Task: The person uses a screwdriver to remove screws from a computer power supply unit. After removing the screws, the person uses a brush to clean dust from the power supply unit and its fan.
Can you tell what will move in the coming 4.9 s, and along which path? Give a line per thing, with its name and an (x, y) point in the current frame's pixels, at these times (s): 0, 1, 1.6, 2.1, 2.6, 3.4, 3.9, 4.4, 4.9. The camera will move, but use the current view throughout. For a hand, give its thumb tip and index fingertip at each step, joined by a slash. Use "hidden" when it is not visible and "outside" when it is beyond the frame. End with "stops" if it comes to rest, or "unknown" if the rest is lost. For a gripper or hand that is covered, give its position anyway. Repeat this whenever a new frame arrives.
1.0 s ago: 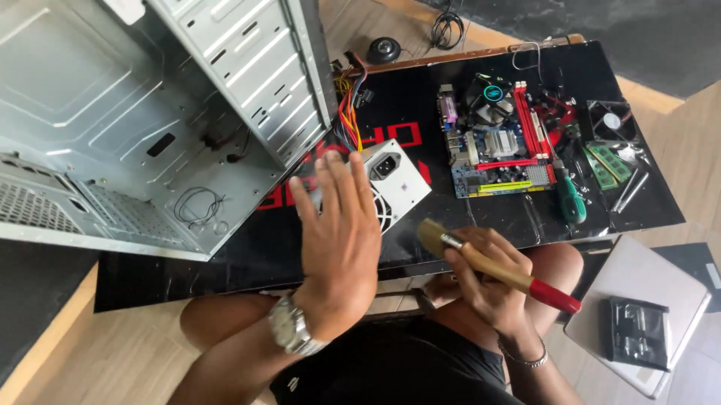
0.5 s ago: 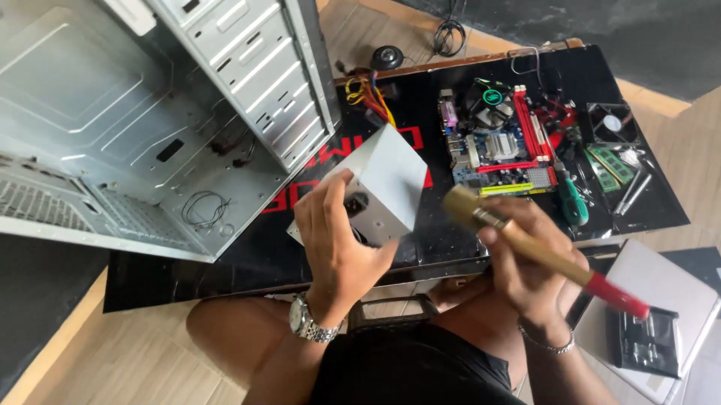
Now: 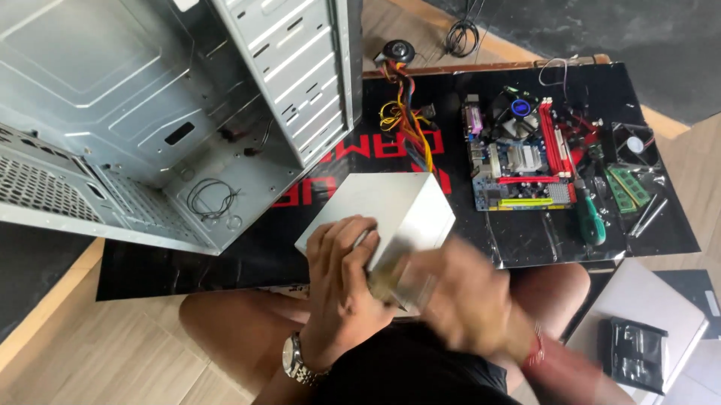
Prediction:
grey power supply unit with colored cables: (381, 225) (356, 227) (353, 228) (357, 218) (340, 220) (307, 221) (304, 229) (321, 214) (340, 206)
wooden paintbrush with red tip: (456, 315) (419, 339) (494, 265) (446, 287) (440, 258) (438, 157) (439, 208) (489, 264) (550, 262)
left hand: (406, 269)/(375, 242) (380, 268)/(336, 246) (386, 274)/(314, 227) (373, 265)/(305, 211) (323, 241)/(290, 211) (240, 194)/(271, 199) (223, 211)/(248, 200) (321, 231)/(289, 182) (317, 181)/(305, 149)
right hand: (430, 295)/(420, 276) (418, 297)/(409, 268) (448, 233)/(451, 212) (409, 256)/(404, 236) (410, 220)/(409, 216) (415, 154)/(416, 155) (416, 213)/(410, 201) (452, 257)/(450, 249) (496, 236)/(496, 214)

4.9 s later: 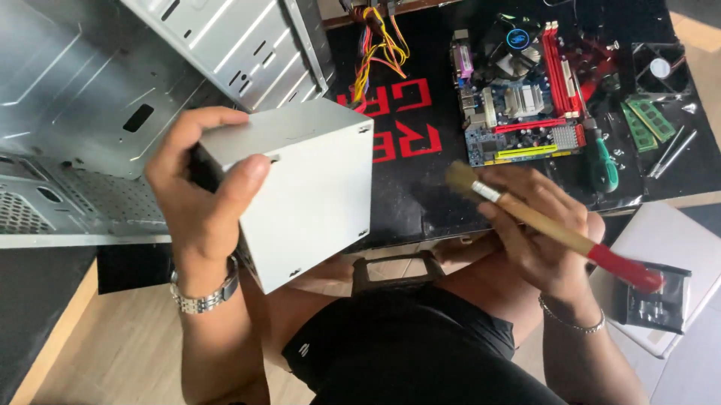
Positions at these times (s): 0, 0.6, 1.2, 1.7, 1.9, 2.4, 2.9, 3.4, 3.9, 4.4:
grey power supply unit with colored cables: (295, 189) (318, 203) (271, 175) (293, 198) (320, 208) (349, 187) (288, 178) (286, 208) (294, 195) (362, 171)
wooden paintbrush with red tip: (546, 226) (458, 192) (498, 207) (531, 182) (472, 211) (487, 185) (500, 199) (474, 218) (515, 187) (479, 165)
left hand: (258, 165)/(247, 126) (290, 164)/(273, 131) (193, 125)/(227, 117) (219, 147)/(266, 134) (279, 166)/(265, 130) (335, 163)/(299, 124) (198, 153)/(254, 126) (190, 162)/(243, 135) (203, 154)/(258, 115) (376, 144)/(321, 83)
right hand: (485, 201)/(485, 175) (425, 184)/(405, 177) (466, 198)/(440, 175) (511, 174)/(518, 121) (460, 210)/(439, 162) (456, 183)/(437, 151) (471, 194)/(455, 159) (443, 214)/(428, 188) (498, 181)/(495, 143) (453, 161)/(428, 139)

